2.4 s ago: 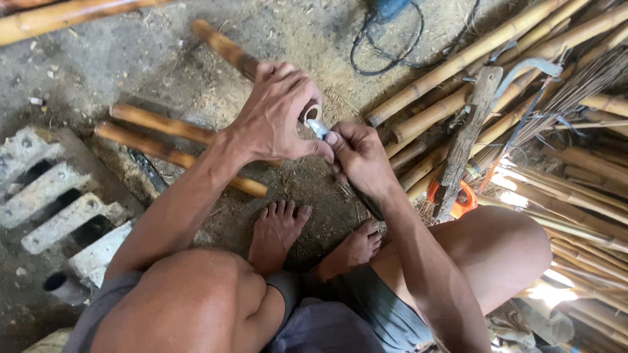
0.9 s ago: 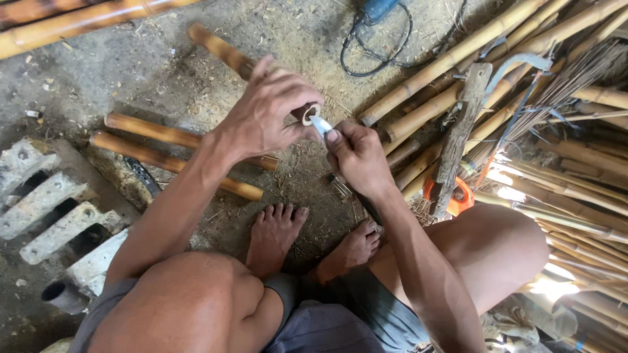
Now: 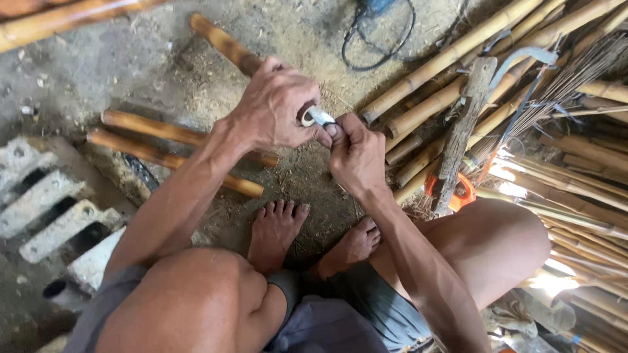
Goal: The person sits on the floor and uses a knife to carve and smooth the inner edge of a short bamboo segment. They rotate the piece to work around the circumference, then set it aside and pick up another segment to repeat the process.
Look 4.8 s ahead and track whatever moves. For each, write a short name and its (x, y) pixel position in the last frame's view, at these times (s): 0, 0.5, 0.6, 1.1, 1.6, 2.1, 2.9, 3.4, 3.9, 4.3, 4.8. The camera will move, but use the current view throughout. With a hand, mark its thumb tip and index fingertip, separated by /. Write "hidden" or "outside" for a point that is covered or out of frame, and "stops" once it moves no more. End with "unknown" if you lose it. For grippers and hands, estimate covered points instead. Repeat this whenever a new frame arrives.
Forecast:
black-handled carving knife: (351, 153) (346, 164) (348, 164) (349, 157) (351, 155) (350, 166) (361, 150) (380, 146) (374, 149) (370, 151) (362, 157)
short bamboo segment with dark scorched end: (251, 67) (254, 67) (257, 68) (252, 68) (253, 69) (254, 62) (255, 66) (187, 69) (160, 65) (98, 47) (104, 39)
left hand: (318, 121)/(306, 113) (332, 147)/(309, 113) (329, 138)/(307, 116) (326, 139)/(301, 115) (318, 135)/(317, 102) (327, 148)/(315, 95) (339, 145)/(306, 116) (263, 106)/(271, 79) (246, 94)/(258, 78) (191, 70)/(191, 19) (258, 162)/(265, 144)
right hand: (340, 127)/(336, 141) (324, 133)/(329, 154) (327, 132)/(328, 151) (326, 135)/(330, 153) (336, 125)/(340, 142) (334, 128)/(333, 148) (347, 125)/(347, 141) (365, 119)/(367, 131) (360, 124)/(363, 132) (356, 125)/(361, 139) (342, 135)/(347, 143)

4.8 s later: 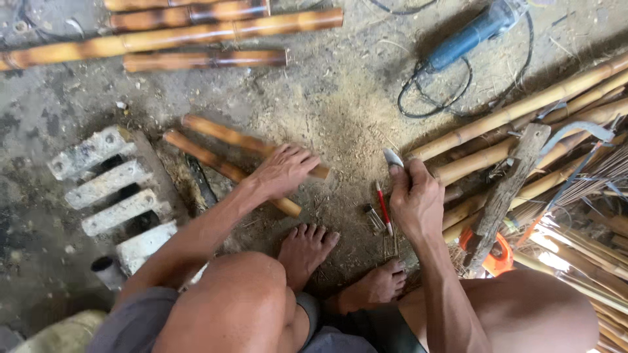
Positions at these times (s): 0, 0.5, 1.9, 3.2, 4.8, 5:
black-handled carving knife: (409, 194) (387, 216) (398, 202) (390, 210) (471, 241) (441, 213)
short golden-brown bamboo segment: (255, 145) (302, 140) (317, 134) (321, 112) (342, 176) (342, 176)
left hand: (302, 179)/(313, 164) (356, 176)/(363, 146) (369, 174)/(358, 154) (338, 92)/(344, 72) (175, 157)/(191, 152) (64, 226)/(67, 239)
right hand: (393, 170)/(397, 178) (370, 175)/(366, 193) (377, 173)/(378, 192) (377, 168)/(384, 189) (487, 213)/(473, 228) (456, 181)/(447, 201)

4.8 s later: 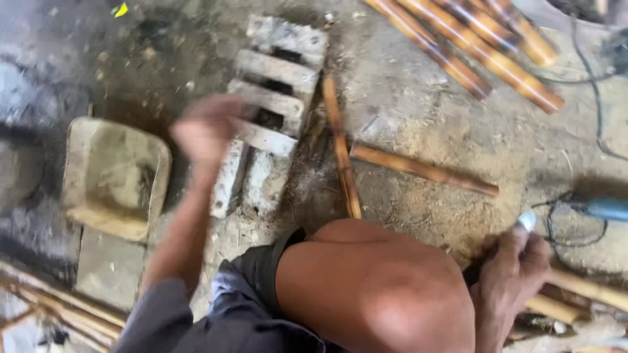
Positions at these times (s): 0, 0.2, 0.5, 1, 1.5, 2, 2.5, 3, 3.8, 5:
black-handled carving knife: (498, 253) (472, 220) (445, 206) (449, 203) (464, 210) (453, 205) (442, 201) (438, 198) stops
short golden-brown bamboo segment: (424, 171) (424, 171) (424, 171) (364, 154) (418, 131) (427, 115) (420, 114) (413, 110) (410, 115) (409, 114)
left hand: (209, 123)/(225, 120) (89, 175)/(90, 188) (95, 264)/(88, 273) (319, 144)/(305, 141) (390, 119)/(389, 112) (408, 94)/(412, 91) (405, 99)/(403, 101) (405, 101)/(401, 103) (404, 111)/(399, 112) (409, 108)/(399, 106)
right hand: (521, 227)/(503, 241) (495, 191)/(481, 209) (461, 165)/(450, 187) (461, 165)/(450, 177) (465, 169)/(457, 186) (450, 169)/(446, 185) (437, 166)/(438, 181) (430, 163)/(430, 179) (424, 165)/(426, 179) (421, 164)/(422, 180)

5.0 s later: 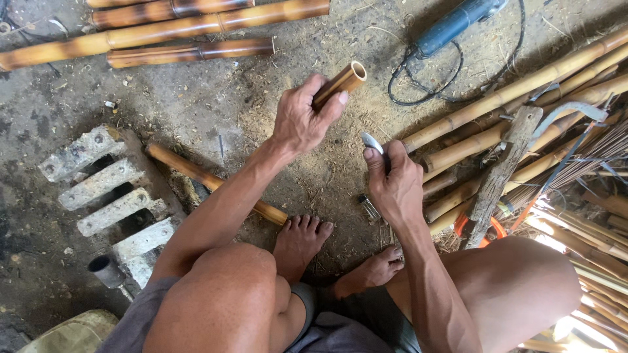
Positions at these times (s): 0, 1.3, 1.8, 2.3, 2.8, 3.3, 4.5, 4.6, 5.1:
black-handled carving knife: (391, 180) (383, 193) (393, 187) (387, 189) (376, 194) (379, 189) (373, 201) (375, 200) (380, 181)
short golden-brown bamboo segment: (311, 108) (293, 110) (288, 116) (282, 115) (285, 103) (282, 109) (287, 103) stops
left hand: (340, 100)/(334, 99) (362, 156)/(356, 125) (365, 167)/(341, 150) (359, 165)/(332, 151) (359, 153)/(349, 123) (361, 173)/(339, 143) (357, 169)/(347, 133) (360, 176)/(348, 131) (359, 164)/(340, 140)
right hand: (370, 150)/(376, 165) (372, 150)/(367, 170) (366, 165)/(366, 178) (361, 162)/(362, 177) (365, 152)/(362, 174) (357, 160)/(357, 177) (358, 157)/(356, 175) (355, 157)/(355, 176) (363, 155)/(359, 170)

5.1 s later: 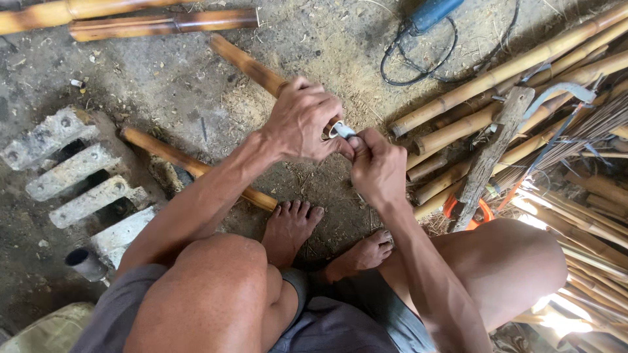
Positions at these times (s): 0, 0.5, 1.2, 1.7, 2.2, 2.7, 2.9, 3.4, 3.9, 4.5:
black-handled carving knife: (374, 166) (376, 170) (370, 187) (367, 181) (371, 174) (379, 159) (373, 174) (370, 171) (375, 162) (367, 178)
left hand: (352, 147)/(332, 123) (354, 157)/(326, 130) (353, 153)/(338, 111) (354, 159)/(332, 117) (352, 153)/(329, 118) (356, 145)/(331, 120) (352, 133)/(341, 98) (349, 142)/(334, 117) (344, 142)/(336, 104) (352, 160)/(335, 112)
right hand: (355, 138)/(352, 155) (348, 147)/(347, 159) (348, 140)/(347, 161) (348, 137)/(348, 161) (347, 142)/(349, 160) (358, 132)/(361, 144) (361, 131)/(357, 152) (354, 137)/(350, 156) (355, 132)/(357, 148) (347, 134)/(346, 158)

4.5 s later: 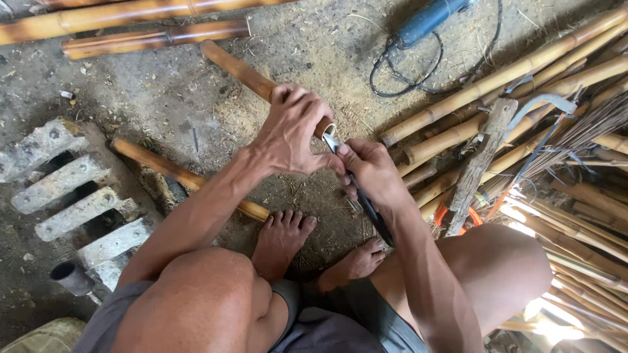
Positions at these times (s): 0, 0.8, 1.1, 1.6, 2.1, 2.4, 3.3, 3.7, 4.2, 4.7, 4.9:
black-handled carving knife: (358, 188) (366, 176) (358, 182) (361, 181) (359, 186) (356, 191) (354, 190) (355, 194) (367, 175) (357, 191) (357, 195)
left hand: (343, 170)/(327, 123) (336, 138)/(325, 114) (343, 160)/(328, 115) (347, 164)/(325, 128) (344, 168)/(324, 128) (345, 172)/(322, 131) (340, 156)/(330, 126) (342, 175)/(327, 129) (338, 162)/(318, 140) (341, 160)/(329, 126) (342, 175)/(327, 126)
right hand: (338, 145)/(337, 168) (357, 136)/(350, 158) (345, 142)/(341, 163) (339, 149)/(337, 170) (343, 150)/(341, 171) (339, 150)/(338, 173) (339, 149)/(336, 171) (336, 152)/(332, 175) (338, 150)/(343, 165) (340, 150)/(338, 171) (337, 152)/(334, 172)

